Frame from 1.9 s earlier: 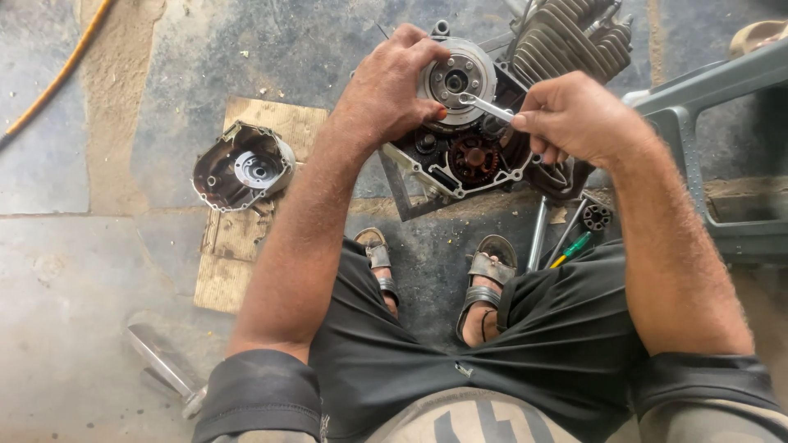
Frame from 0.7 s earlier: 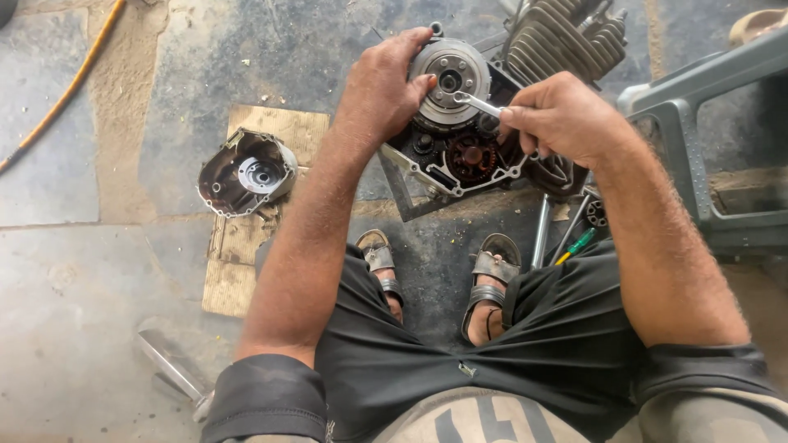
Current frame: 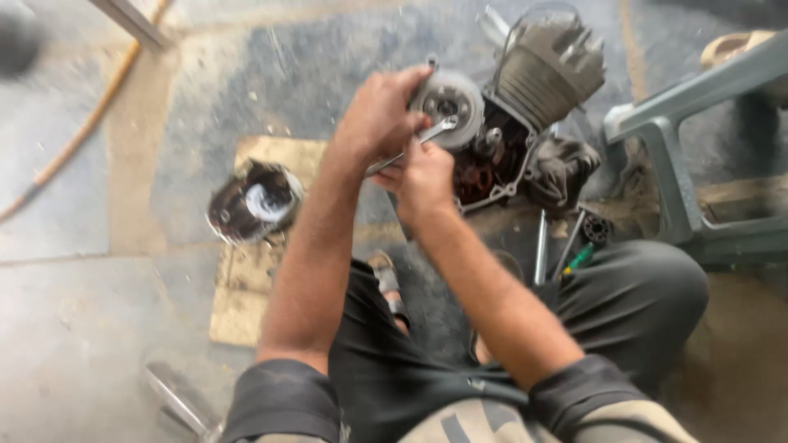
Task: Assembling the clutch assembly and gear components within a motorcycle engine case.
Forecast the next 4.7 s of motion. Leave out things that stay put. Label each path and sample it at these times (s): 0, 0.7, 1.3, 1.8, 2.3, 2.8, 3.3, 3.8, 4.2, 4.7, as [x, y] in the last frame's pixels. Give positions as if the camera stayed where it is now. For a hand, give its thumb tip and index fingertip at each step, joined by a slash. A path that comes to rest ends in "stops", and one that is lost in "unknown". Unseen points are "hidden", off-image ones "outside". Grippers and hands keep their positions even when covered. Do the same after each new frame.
silver ring wrench: [409, 145] [516, 214] [541, 132] [542, 131] [507, 161] [455, 172] [537, 136] [520, 144] [527, 136] [530, 144]
left hand: [431, 120]/[430, 71] [456, 122]/[449, 103] [429, 93]/[411, 65] [438, 129]/[424, 85] [435, 126]/[433, 90] [435, 113]/[427, 90] [441, 111]/[440, 110] [437, 109]/[440, 110] [440, 114]/[446, 105] [434, 113]/[443, 104]
right hand: [412, 132]/[395, 138] [515, 216]/[492, 222] [556, 147]/[550, 144] [551, 131]/[554, 148] [509, 170]/[513, 198] [445, 178]/[426, 183] [547, 150]/[541, 150] [533, 157]/[523, 160] [543, 154]/[543, 150] [543, 157]/[546, 151]

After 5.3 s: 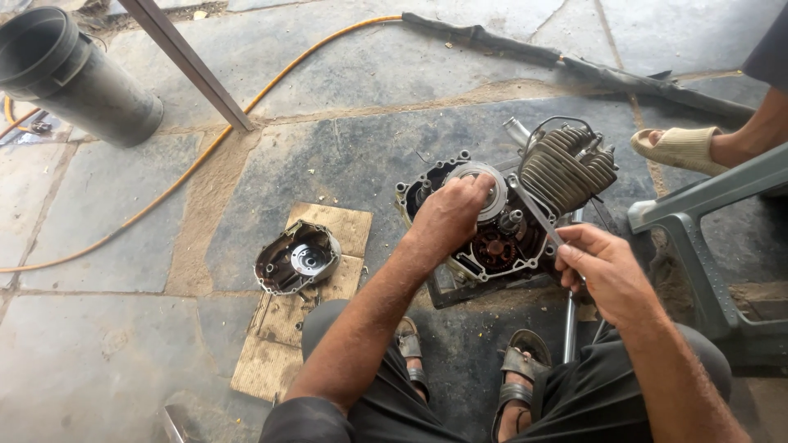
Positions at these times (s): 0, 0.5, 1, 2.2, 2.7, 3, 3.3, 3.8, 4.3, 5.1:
silver ring wrench: [547, 229] [553, 221] [554, 222] [535, 199] [533, 214] [484, 232] [555, 195] [557, 179] [542, 159] [496, 229]
left hand: [473, 199]/[485, 181] [471, 194]/[481, 181] [471, 197]/[484, 182] [475, 241]/[460, 166] [478, 238]/[461, 167] [481, 238]/[464, 166] [477, 239]/[466, 168] [477, 243]/[463, 174] [478, 244]/[465, 174] [490, 235]/[472, 167]
right hand: [562, 248]/[552, 238] [562, 249]/[564, 221] [568, 254]/[568, 220] [572, 208]/[546, 191] [556, 235]/[536, 206] [477, 270]/[502, 227] [555, 226]/[554, 212] [582, 168]/[573, 173] [548, 145]/[558, 142] [483, 255]/[509, 241]

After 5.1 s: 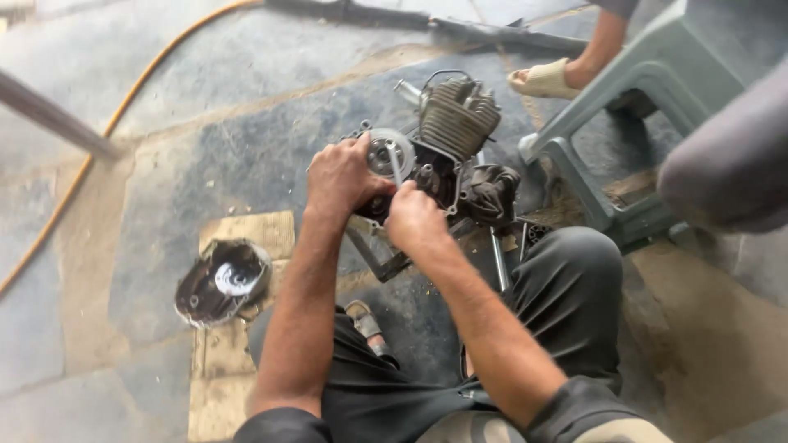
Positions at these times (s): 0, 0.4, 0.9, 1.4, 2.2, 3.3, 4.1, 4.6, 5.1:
silver ring wrench: [400, 187] [472, 152] [457, 115] [428, 125] [430, 171] [500, 235] [443, 189] [429, 222] [448, 182]
left hand: [396, 192]/[363, 134] [397, 195]/[371, 143] [392, 193]/[365, 134] [391, 196]/[369, 164] [391, 189]/[368, 160] [380, 169]/[374, 163] [382, 166]/[374, 164] [385, 180]/[379, 150] [387, 182]/[366, 130]
right hand: [396, 214]/[414, 194] [475, 177]/[465, 176] [460, 121]/[457, 119] [425, 124]/[427, 117] [417, 167]/[427, 182] [491, 222]/[485, 226] [445, 187]/[441, 192] [420, 206]/[418, 219] [447, 183]/[440, 191]

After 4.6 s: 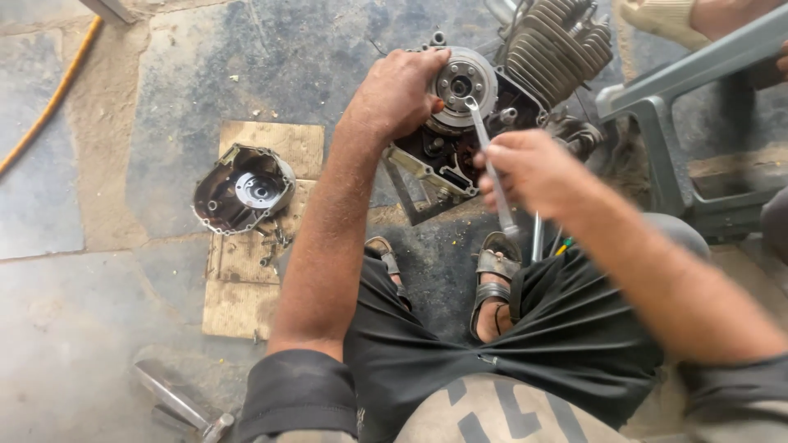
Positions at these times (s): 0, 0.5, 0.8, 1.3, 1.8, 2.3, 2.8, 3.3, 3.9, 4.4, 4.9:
silver ring wrench: [491, 167] [531, 121] [535, 98] [509, 147] [497, 164] [551, 164] [515, 182] [523, 181] [513, 187] [515, 184] [486, 142]
left hand: [447, 104]/[447, 61] [450, 107]/[438, 29] [453, 125]/[434, 44] [451, 119]/[435, 61] [467, 79]/[454, 60] [466, 82]/[469, 79] [469, 81]/[478, 73] [428, 70]/[414, 71] [427, 81]/[426, 76] [418, 55]/[426, 45] [442, 79]/[433, 54]
right hand: [487, 145]/[478, 161] [529, 122]/[517, 131] [534, 102]/[539, 107] [499, 126]/[497, 148] [489, 162]/[480, 167] [546, 163]/[534, 165] [509, 180]/[495, 183] [520, 177]/[506, 179] [511, 185]/[496, 190] [515, 182]/[503, 180] [488, 138]/[485, 145]

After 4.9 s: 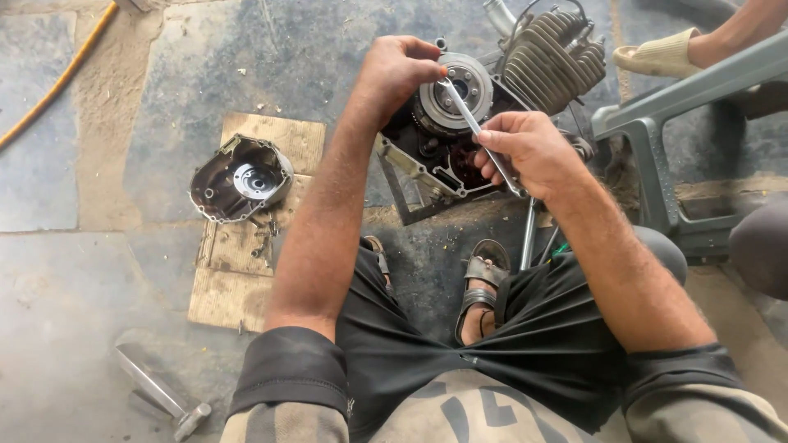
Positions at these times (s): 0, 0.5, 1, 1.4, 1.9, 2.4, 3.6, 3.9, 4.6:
silver ring wrench: [481, 137] [485, 135] [467, 157] [405, 136] [503, 131] [516, 123] [536, 120] [510, 100] [472, 156]
left hand: [442, 73]/[435, 50] [444, 81]/[439, 54] [442, 89]/[441, 64] [441, 100]/[437, 80] [457, 64]/[447, 61] [455, 77]/[440, 20] [443, 46]/[441, 45] [452, 69]/[447, 60] [457, 69]/[443, 67]
right hand: [483, 132]/[480, 139] [490, 148]/[480, 151] [475, 185]/[463, 198] [368, 160]/[356, 163] [505, 146]/[499, 143] [527, 130]/[523, 141] [546, 122]/[534, 130] [513, 101]/[514, 119] [473, 170]/[472, 148]

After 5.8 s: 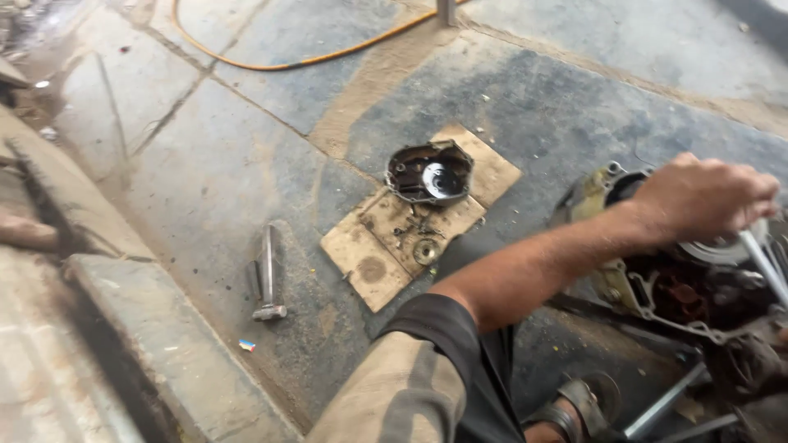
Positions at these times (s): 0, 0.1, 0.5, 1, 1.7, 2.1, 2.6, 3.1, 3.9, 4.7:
silver ring wrench: hidden hidden [749, 259] [741, 260] [750, 254] [613, 221] [779, 284] [748, 281] [749, 278] [779, 288]
left hand: [744, 208]/[754, 190] [739, 200]/[762, 184] [698, 166]/[684, 162] [692, 182]/[677, 179] [694, 196]/[670, 183] [707, 184]/[669, 174] [706, 180]/[686, 163] [695, 206]/[691, 158] [696, 216]/[684, 159] [718, 203]/[690, 161]

